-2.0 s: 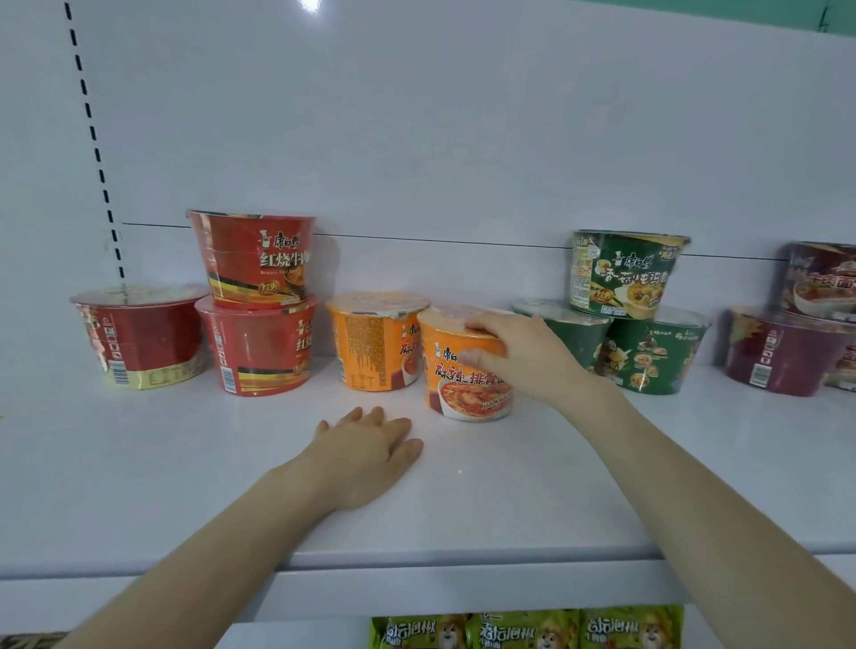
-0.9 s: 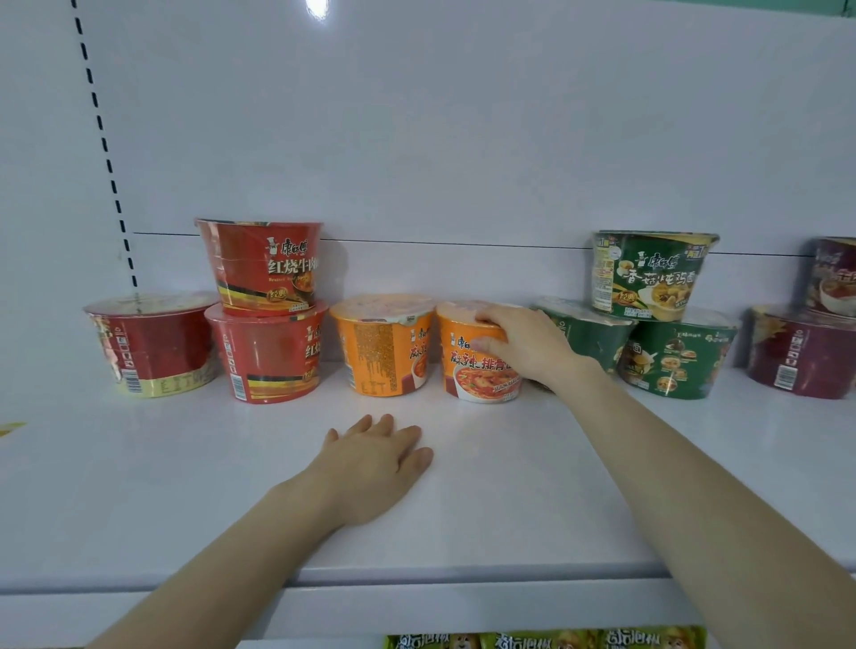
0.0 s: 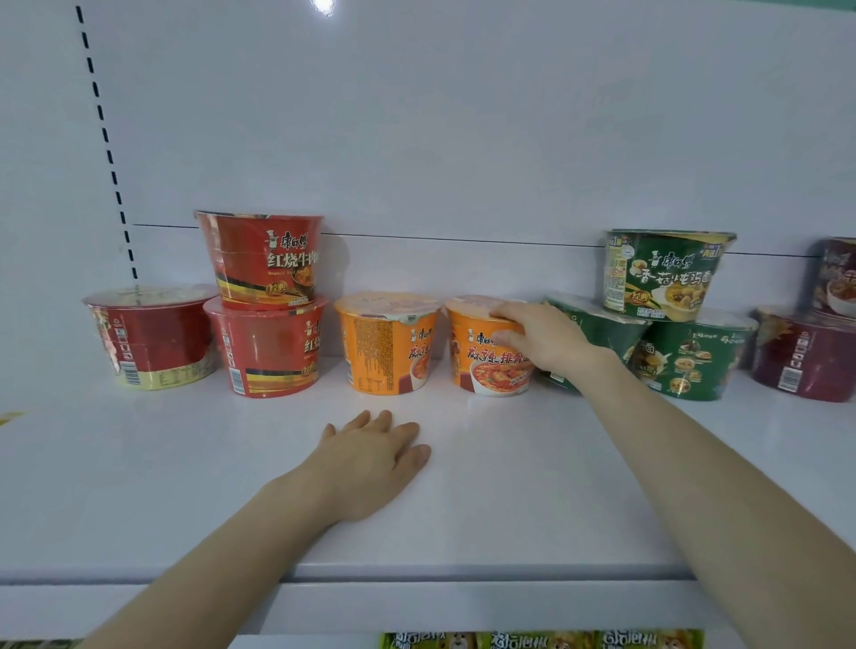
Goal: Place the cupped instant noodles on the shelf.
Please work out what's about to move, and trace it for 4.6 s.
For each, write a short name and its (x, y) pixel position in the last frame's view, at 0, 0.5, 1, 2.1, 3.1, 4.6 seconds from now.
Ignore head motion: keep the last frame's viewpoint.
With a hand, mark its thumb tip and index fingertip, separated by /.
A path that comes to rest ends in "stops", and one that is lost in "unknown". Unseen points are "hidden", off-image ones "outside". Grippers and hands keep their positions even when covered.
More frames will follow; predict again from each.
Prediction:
orange noodle cup: (491, 347) (490, 347) (492, 346) (500, 362) stops
left hand: (425, 443)/(417, 424) (426, 443)/(415, 431) (444, 445)/(410, 441) unknown
right hand: (494, 331)/(486, 313) (493, 330)/(491, 314) (487, 333)/(491, 311) outside outside outside

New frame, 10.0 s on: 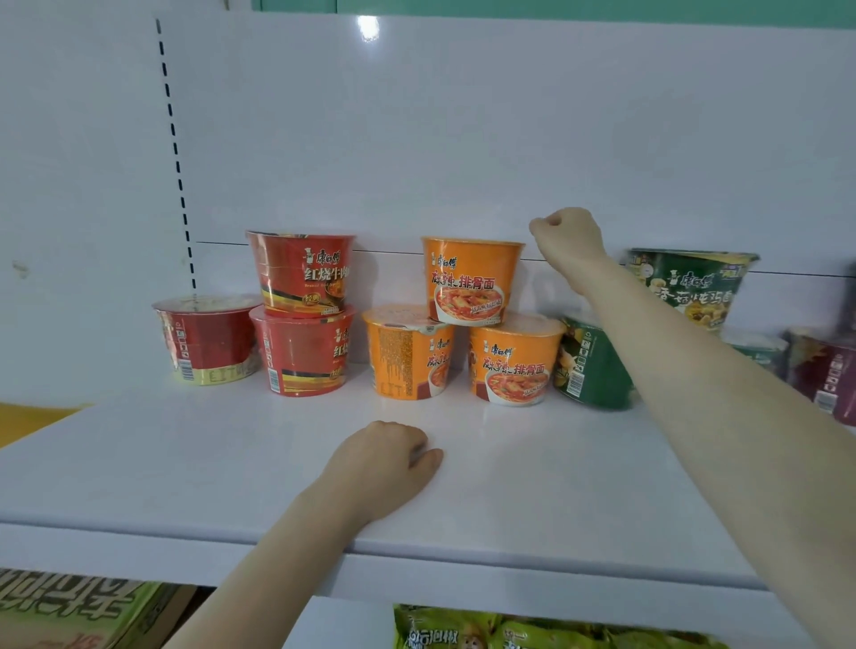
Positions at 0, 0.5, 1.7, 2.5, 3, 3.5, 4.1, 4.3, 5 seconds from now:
left hand: (440, 442)/(417, 450) (432, 435)/(406, 460) (33, 511)/(37, 490) (3, 393)/(25, 385) (108, 353)/(117, 340) (170, 368)/(175, 338) (188, 374)/(183, 336) (195, 369)/(189, 338) (162, 373)/(167, 361)
right hand: (542, 227)/(552, 239) (539, 325)/(533, 329) (265, 456)/(270, 459) (155, 348)/(170, 342) (137, 297)/(187, 291) (160, 318)/(169, 306) (175, 333)/(176, 304) (180, 328)/(177, 298) (178, 308)/(190, 285)

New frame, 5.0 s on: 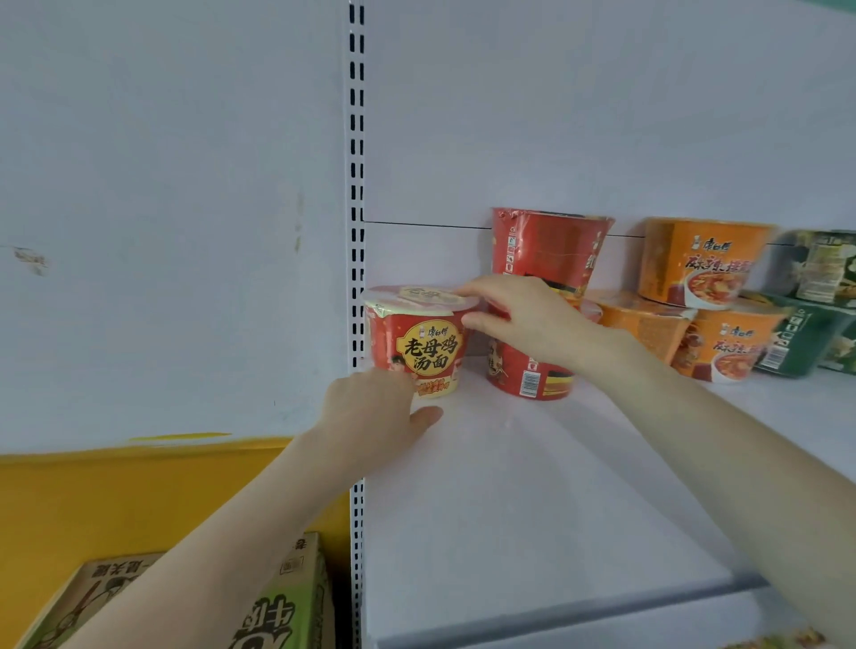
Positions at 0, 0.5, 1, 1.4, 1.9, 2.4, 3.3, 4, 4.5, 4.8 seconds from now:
red noodle cup: (548, 252) (548, 252) (548, 252) (546, 257) (564, 261) (569, 255) (574, 245) (561, 257) stops
red noodle cup: (535, 359) (535, 359) (535, 359) (544, 352) (555, 357) (564, 357) (553, 349) (553, 350) (554, 350) (560, 348)
left hand: (446, 392)/(408, 376) (581, 477)/(532, 433) (603, 405)/(561, 378) (548, 362)/(547, 332) (558, 329)/(542, 326) (589, 336)/(577, 331) (555, 315)/(544, 306) (550, 311)/(532, 294) (549, 314)/(531, 295) (632, 381)/(595, 366)
right hand: (459, 310)/(447, 279) (595, 335)/(577, 322) (642, 243)/(621, 219) (597, 242)/(584, 214) (603, 230)/(589, 198) (603, 221)/(594, 199) (608, 211)/(601, 196) (597, 221)/(589, 205) (586, 226)/(578, 212) (595, 230)/(584, 213)

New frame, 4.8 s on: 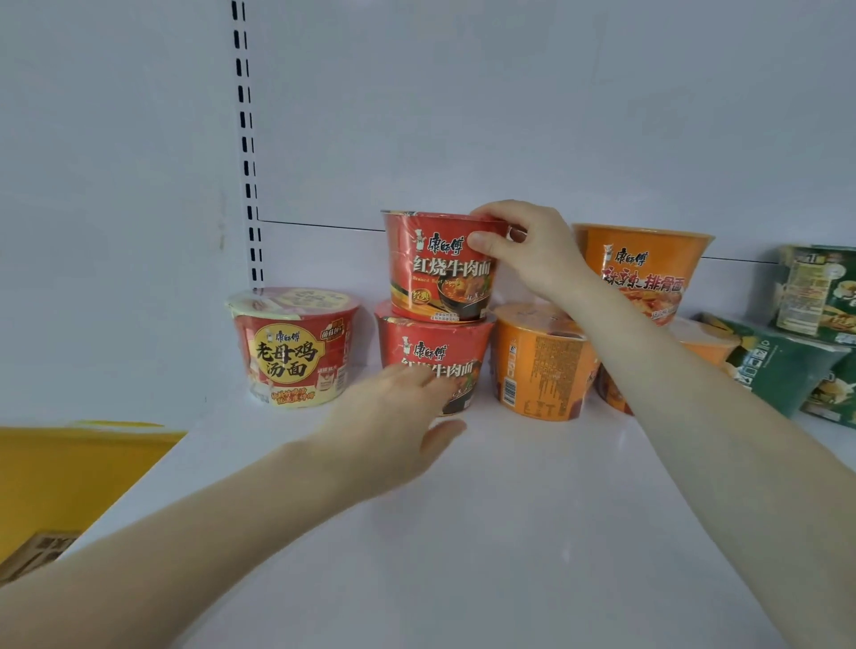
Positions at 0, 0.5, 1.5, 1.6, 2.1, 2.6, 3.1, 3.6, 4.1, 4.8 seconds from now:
left hand: (470, 407)/(453, 387) (478, 471)/(454, 455) (480, 467)/(481, 436) (479, 468)/(479, 438) (483, 468)/(475, 442) (479, 466)/(476, 437) (478, 466)/(472, 442) (477, 466)/(480, 436) (475, 467)/(475, 439) (487, 476)/(447, 459)
right hand: (467, 233)/(465, 215) (466, 230)/(467, 211) (485, 228)/(508, 188) (509, 231)/(519, 205) (470, 330)/(481, 319) (467, 323)/(478, 326) (460, 323)/(472, 317) (491, 225)/(497, 205) (452, 226)/(458, 206) (547, 236)/(539, 227)

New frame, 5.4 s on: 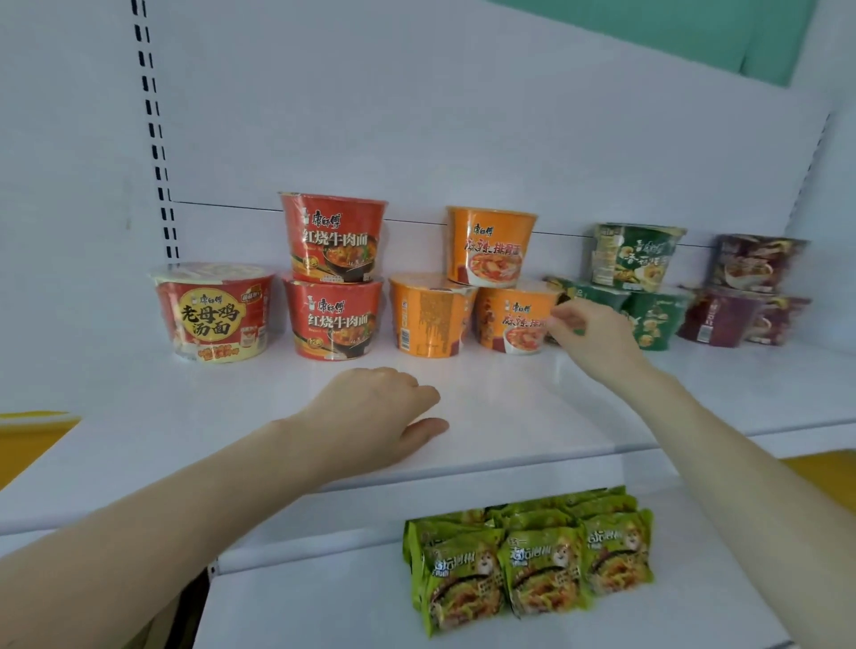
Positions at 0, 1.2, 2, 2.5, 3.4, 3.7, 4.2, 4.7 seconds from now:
orange noodle cup: (490, 246) (493, 237) (500, 230) (501, 231) (501, 228) (497, 233) (483, 210) (484, 218)
orange noodle cup: (431, 316) (459, 315) (461, 312) (461, 311) (475, 308) stops
left hand: (455, 423)/(442, 391) (454, 289)/(452, 282) (434, 289)/(439, 276) (442, 296)/(447, 282) (512, 244)/(461, 200) (527, 240)/(478, 190) (517, 217)/(470, 179) (514, 226)/(466, 184)
right hand: (548, 320)/(549, 311) (525, 222)/(532, 197) (532, 213)/(540, 194) (533, 214)/(541, 195) (537, 207)/(543, 186) (544, 210)/(551, 187) (525, 304)/(518, 283) (532, 305)/(517, 289)

